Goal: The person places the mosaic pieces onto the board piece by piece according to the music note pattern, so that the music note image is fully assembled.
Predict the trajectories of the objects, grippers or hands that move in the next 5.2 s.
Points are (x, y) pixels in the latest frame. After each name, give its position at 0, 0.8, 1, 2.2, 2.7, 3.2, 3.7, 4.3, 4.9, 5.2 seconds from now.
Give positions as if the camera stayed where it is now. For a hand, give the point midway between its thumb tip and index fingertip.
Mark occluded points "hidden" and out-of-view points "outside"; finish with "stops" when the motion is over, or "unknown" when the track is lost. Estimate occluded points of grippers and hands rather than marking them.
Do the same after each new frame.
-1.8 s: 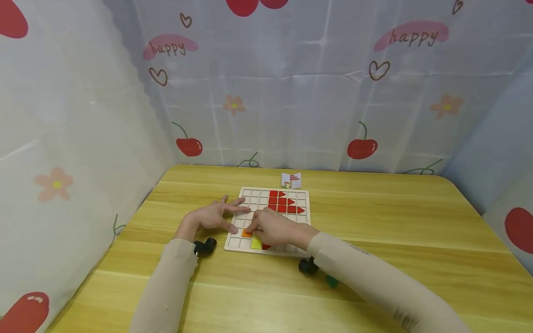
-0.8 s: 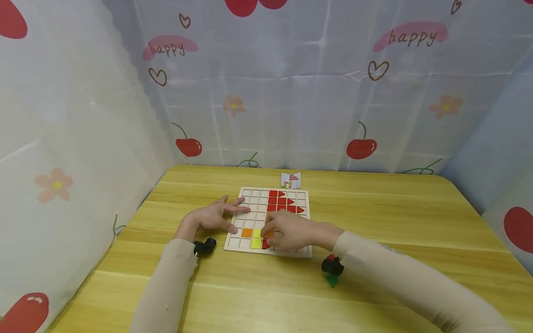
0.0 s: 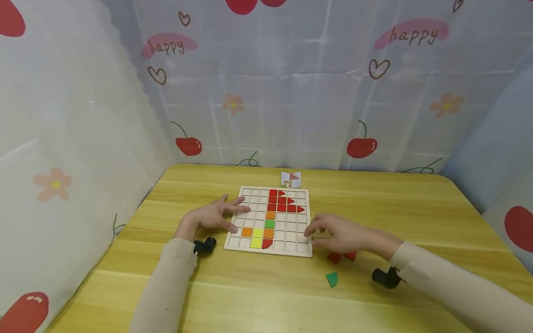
red quarter-circle mosaic piece: (351, 255) (351, 255) (351, 255) (347, 250) (345, 246) (329, 226) (302, 219) (275, 218) (253, 218) (250, 221)
right hand: (311, 242) (346, 252) (350, 254) (348, 251) (347, 247) (333, 228) (305, 222) (279, 220) (255, 221) (252, 222)

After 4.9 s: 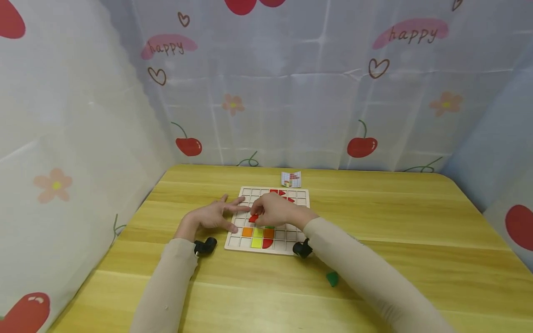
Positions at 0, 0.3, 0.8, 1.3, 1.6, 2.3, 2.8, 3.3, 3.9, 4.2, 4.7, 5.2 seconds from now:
red quarter-circle mosaic piece: (334, 257) (334, 257) (334, 257) (334, 257) (334, 257) (334, 257) (334, 257) (334, 257) (340, 257) (340, 258) (341, 255) (333, 246)
right hand: (256, 221) (252, 222) (251, 224) (254, 222) (253, 222) (275, 225) (307, 240) (333, 255) (340, 260) (340, 260) (342, 259) (335, 249)

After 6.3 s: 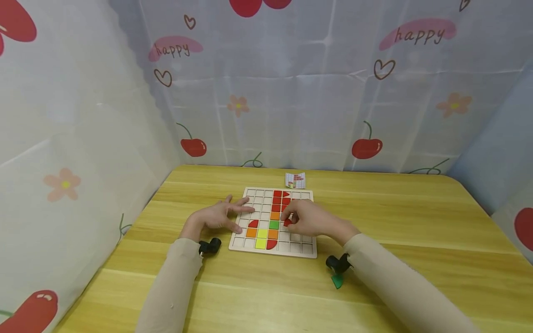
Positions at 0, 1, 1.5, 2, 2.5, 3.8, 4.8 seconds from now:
red quarter-circle mosaic piece: (287, 222) (263, 222) stops
green quarter-circle mosaic piece: (337, 281) (337, 281) (337, 281) (337, 281) (337, 281) (335, 279) (327, 277)
right hand: (287, 225) (263, 224) (262, 224) (277, 227) (299, 242) (334, 281) (329, 278)

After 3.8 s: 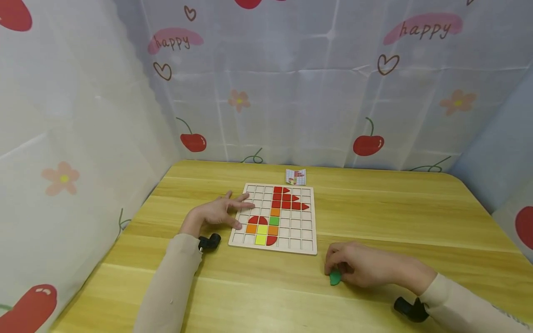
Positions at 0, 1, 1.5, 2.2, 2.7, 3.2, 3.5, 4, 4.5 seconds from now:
green quarter-circle mosaic piece: (336, 277) (327, 274) (311, 249) (275, 232) (258, 235) (250, 238) stops
right hand: (335, 278) (330, 275) (318, 251) (281, 234) (263, 237) (259, 243) (257, 242) stops

